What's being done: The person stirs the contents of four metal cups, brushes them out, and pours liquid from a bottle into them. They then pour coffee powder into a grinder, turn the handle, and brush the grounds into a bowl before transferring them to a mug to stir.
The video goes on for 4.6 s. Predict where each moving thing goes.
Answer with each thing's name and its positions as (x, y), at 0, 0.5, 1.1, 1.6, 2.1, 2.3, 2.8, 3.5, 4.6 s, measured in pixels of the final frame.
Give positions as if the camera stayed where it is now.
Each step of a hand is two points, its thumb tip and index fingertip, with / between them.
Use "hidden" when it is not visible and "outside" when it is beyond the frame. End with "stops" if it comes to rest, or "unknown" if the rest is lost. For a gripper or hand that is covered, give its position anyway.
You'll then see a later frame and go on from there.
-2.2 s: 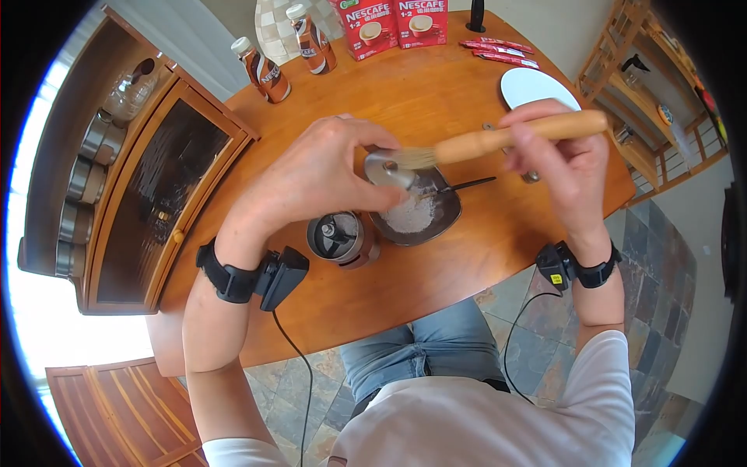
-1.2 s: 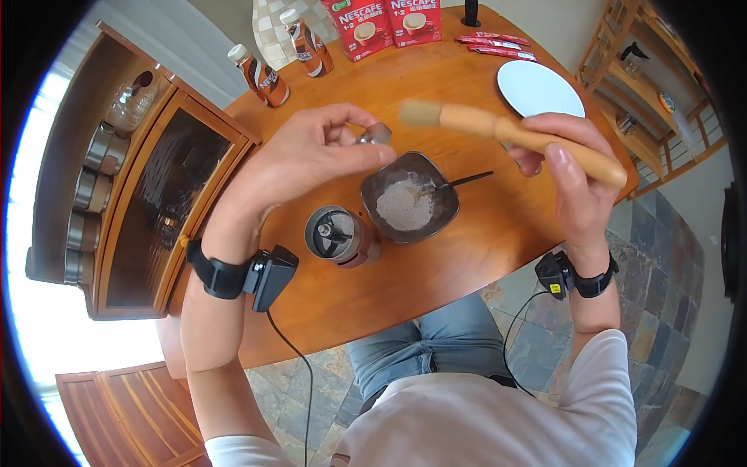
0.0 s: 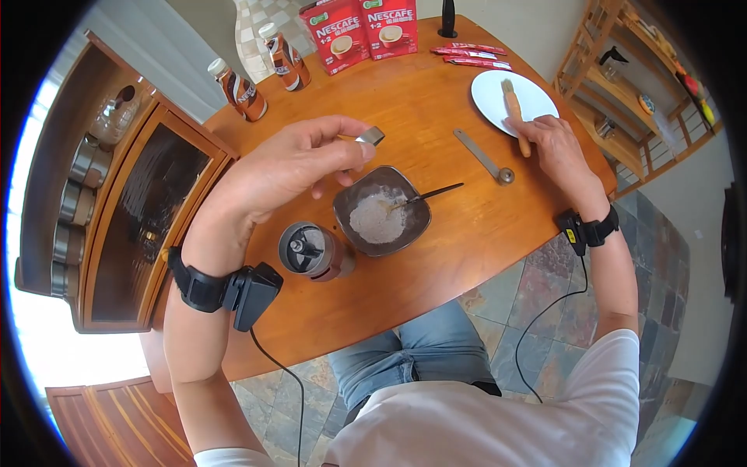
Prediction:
wooden-handled brush: (516, 116) (513, 115) (513, 115) (513, 115) (513, 115) (513, 115) (515, 116) (401, 131) (420, 152)
round steel grinder lid: (369, 138) (389, 159) (452, 161) stops
steel coffee grinder with brown band: (315, 252) (315, 252) (315, 252) (315, 252) (301, 242) (295, 237) (300, 238) (313, 233) (324, 221)
left hand: (369, 143)/(369, 138) (410, 188)/(394, 160) (268, 177)/(282, 169) (325, 300)/(304, 210) (332, 271)/(312, 225) (325, 266)/(303, 223) (327, 262)/(301, 217) (318, 254)/(309, 209) (325, 243)/(318, 200)
right hand: (540, 141)/(517, 125) (416, 195)/(378, 131) (461, 176)/(446, 156) (447, 167)/(440, 139) (485, 158)/(484, 157) (542, 123)/(533, 112) (535, 125)/(517, 116) (434, 94)/(412, 103) (432, 108)/(423, 119)

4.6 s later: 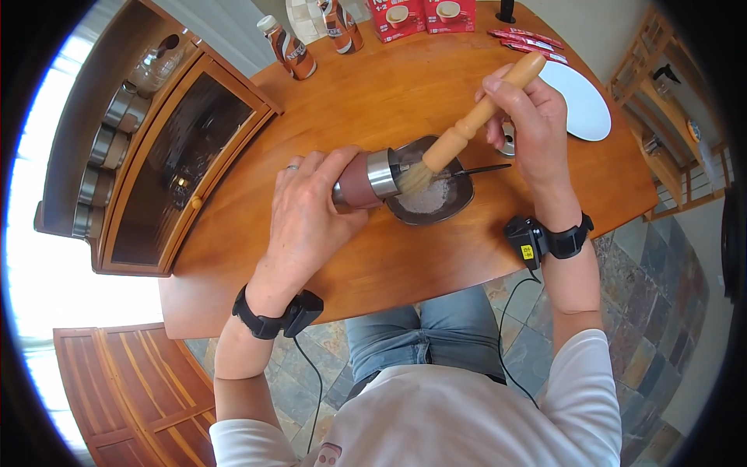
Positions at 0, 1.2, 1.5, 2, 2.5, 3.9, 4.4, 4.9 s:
wooden-handled brush: (473, 121) (473, 104) (492, 102) (477, 141) (457, 158) (563, 106) stops
round steel grinder lid: (508, 140) (508, 140) (508, 140) (508, 140) (508, 140) (508, 140) (507, 141) (394, 159)
steel coffee grinder with brown band: (364, 180) (365, 179) (361, 176) (368, 176) (373, 178) (319, 193) (326, 213) (341, 216)
left hand: (362, 204)/(361, 158) (367, 204)/(363, 157) (359, 201)/(358, 153) (358, 202)/(364, 153) (362, 206)/(368, 155) (343, 223)/(333, 170) (357, 246)/(346, 191) (365, 257)/(353, 191)
right hand: (489, 79)/(479, 90) (501, 70)/(486, 83) (518, 69)/(500, 78) (486, 163)/(478, 139) (469, 187)/(459, 166) (566, 142)/(566, 105) (513, 157)/(491, 128) (406, 172)/(370, 132)

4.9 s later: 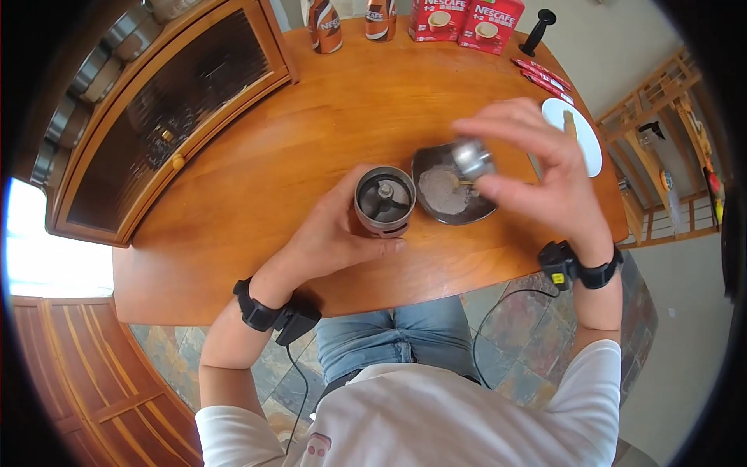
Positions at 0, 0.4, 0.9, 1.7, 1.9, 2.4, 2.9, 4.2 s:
round steel grinder lid: (472, 159) (372, 200) (371, 206) (385, 200) (410, 162) (571, 75) (541, 51) (527, 44)
steel coffee grinder with brown band: (384, 203) (383, 209) (387, 213) (382, 213) (387, 193) (551, 94) (529, 70) (517, 62)
left hand: (402, 251)/(398, 179) (398, 242)/(400, 168) (402, 241)/(405, 170) (411, 253)/(402, 183) (399, 262)/(387, 168) (377, 191)/(376, 161) (366, 182)/(367, 159) (368, 187)/(366, 163)
right hand: (485, 174)/(469, 128) (397, 221)/(362, 168) (387, 245)/(364, 175) (374, 245)/(377, 171) (388, 210)/(395, 137) (549, 76)/(562, 62) (521, 57)/(535, 46) (525, 103)/(537, 89)

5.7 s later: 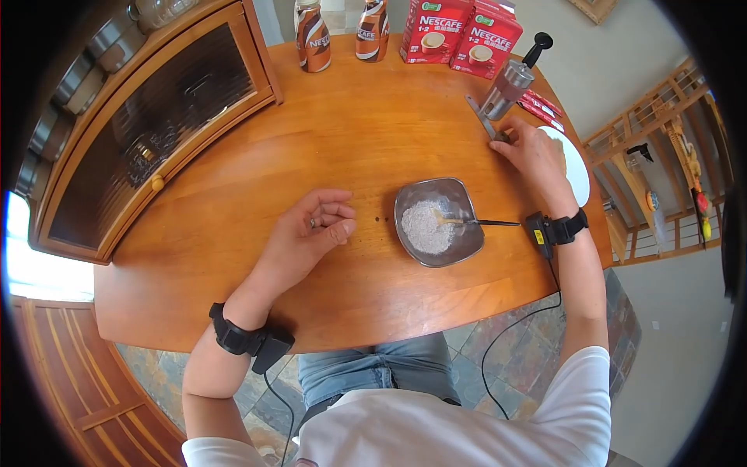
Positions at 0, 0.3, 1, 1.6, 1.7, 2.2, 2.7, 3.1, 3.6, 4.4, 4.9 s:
dark square bowl: (438, 222) (438, 222) (438, 222) (438, 222) (438, 222) (380, 222) (401, 183) (409, 176) (415, 177) (424, 192) (424, 192)
wood-framed glass cabinet door: (149, 126) (149, 126) (149, 126) (149, 126) (149, 126) (149, 126) (149, 126) (149, 126) (139, 136) (121, 119) (106, 124)
left hand: (351, 228)/(349, 199) (351, 227)/(350, 199) (351, 227)/(350, 199) (348, 223)/(349, 196) (348, 221)/(349, 195) (329, 201)/(341, 185) (297, 184)/(302, 167) (163, 188)/(173, 203) (166, 178)/(152, 188) (66, 199)/(64, 235) (65, 183)/(63, 213)
right hand: (497, 142)/(510, 132) (497, 113)/(523, 110) (511, 129)/(520, 119) (490, 157)/(488, 153) (476, 179)/(466, 183) (415, 194)/(401, 194) (429, 156)/(419, 164) (458, 133)/(442, 156) (444, 161)/(432, 159) (239, 316)/(228, 287) (157, 140)/(159, 144)

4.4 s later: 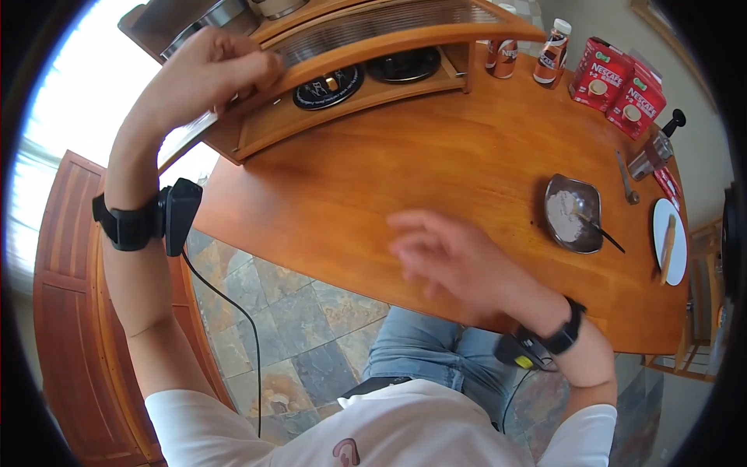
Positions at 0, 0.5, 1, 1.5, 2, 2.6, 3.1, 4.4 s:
dark square bowl: (573, 214) (573, 214) (573, 214) (573, 214) (573, 214) (573, 214) (573, 214) (611, 198)
wood-framed glass cabinet door: (338, 35) (330, 32) (344, 42) (340, 48) (343, 39) (351, 60) (339, 67) (352, 60)
black cup with gold handle: (328, 79) hidden hidden hidden hidden (352, 133) (504, 228) (580, 255)
black saucer with white lettering: (327, 89) (327, 89) hidden hidden hidden (354, 151) (487, 243) (539, 257)
left hand: (280, 62)/(250, 95) (280, 50)/(254, 78) (288, 73)/(257, 102) (292, 71)/(254, 100) (291, 70)/(253, 100) (311, 115)/(265, 133) (346, 135)/(316, 134) (501, 235)/(504, 200)
right hand: (409, 249)/(398, 222) (349, 74)/(345, 79) (350, 63)/(344, 70) (346, 66)/(340, 75) (344, 66)/(338, 76) (385, 145)/(386, 151) (519, 256)/(515, 260) (630, 233)/(615, 229)

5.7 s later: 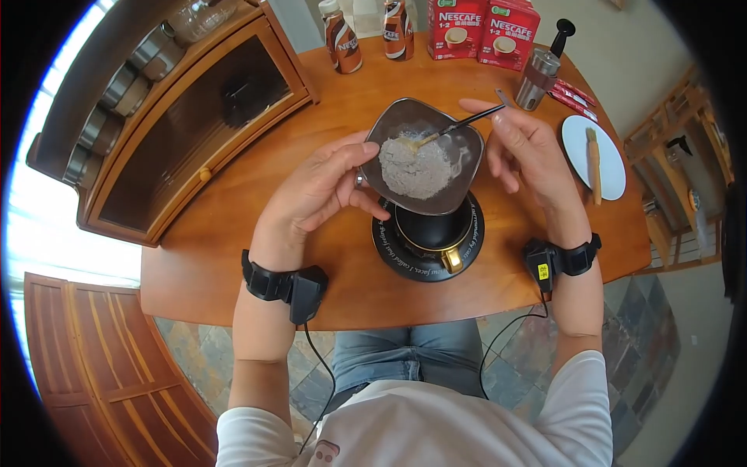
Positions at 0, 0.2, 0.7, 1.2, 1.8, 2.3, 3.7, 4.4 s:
dark square bowl: (423, 156) (422, 164) (425, 169) (424, 166) (429, 164) (426, 160) (421, 161) (427, 173)
black-handled gold spoon: (455, 126) (463, 136) (468, 149) (466, 152) (478, 127) (470, 159) (482, 160) (480, 207)
left hand: (369, 144)/(397, 139) (376, 151)/(399, 145) (377, 150)/(397, 145) (379, 150)/(395, 138) (385, 155)/(396, 130) (382, 159)/(396, 131) (376, 161)/(391, 131) (385, 178)/(398, 134)
right hand: (489, 122)/(463, 115) (496, 119)/(473, 113) (500, 145)/(477, 138) (510, 142)/(487, 134) (524, 142)/(500, 134) (510, 153)/(489, 143) (523, 191)/(513, 171) (502, 238)/(503, 225)

